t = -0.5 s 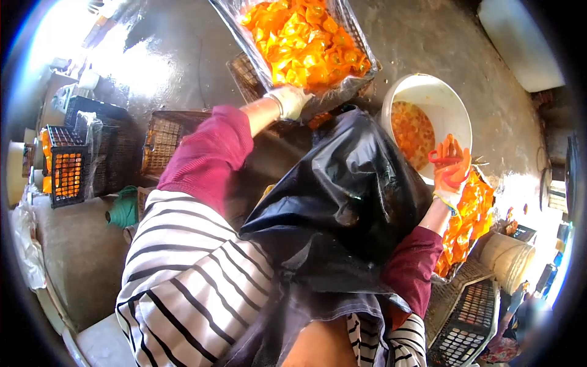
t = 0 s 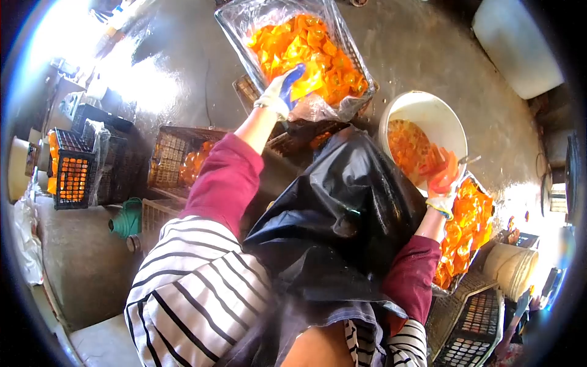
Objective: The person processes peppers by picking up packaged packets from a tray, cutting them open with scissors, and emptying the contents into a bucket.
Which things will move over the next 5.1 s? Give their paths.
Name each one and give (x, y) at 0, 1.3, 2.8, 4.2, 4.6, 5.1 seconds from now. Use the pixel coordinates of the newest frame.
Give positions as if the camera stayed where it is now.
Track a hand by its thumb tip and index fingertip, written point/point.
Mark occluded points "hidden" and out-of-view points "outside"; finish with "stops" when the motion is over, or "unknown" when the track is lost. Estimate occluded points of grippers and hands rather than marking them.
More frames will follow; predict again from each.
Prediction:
red-handled cutting tool: (465, 162) (425, 156) (429, 162) hidden (471, 171) (429, 167)
orange pepper piece: (307, 83) (428, 124) (438, 131) hidden hidden hidden
orange pepper piece: hidden hidden hidden hidden (292, 61) (398, 74)
left hand: (298, 68)/(306, 67) (413, 122)/(412, 128) (437, 129)/(430, 123) (296, 55)/(295, 60) (282, 47)/(283, 46) (396, 88)/(391, 88)
right hand: (450, 156)/(443, 149) (419, 153)/(424, 150) (430, 162)/(433, 158) (466, 161)/(455, 152) (465, 164)/(455, 153) (429, 151)/(430, 142)

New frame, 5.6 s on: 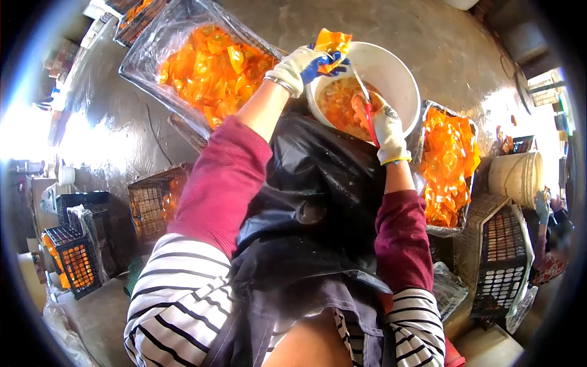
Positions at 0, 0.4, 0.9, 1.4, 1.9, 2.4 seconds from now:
red-handled cutting tool: (368, 106) (368, 105) (373, 104) (368, 110) (374, 108) (388, 111)
orange pepper piece: (332, 47) (346, 61) (356, 64) (358, 78) (364, 68) (381, 73)
left hand: (338, 67)/(332, 60) (337, 74)/(334, 73) (341, 70)/(345, 71) (343, 74)/(336, 71) (355, 66)/(358, 70) (373, 75)/(367, 70)
right hand: (361, 105)/(361, 97) (359, 104)/(362, 92) (366, 98)/(370, 87) (363, 109)/(367, 103) (365, 103)/(364, 100) (392, 102)/(394, 96)

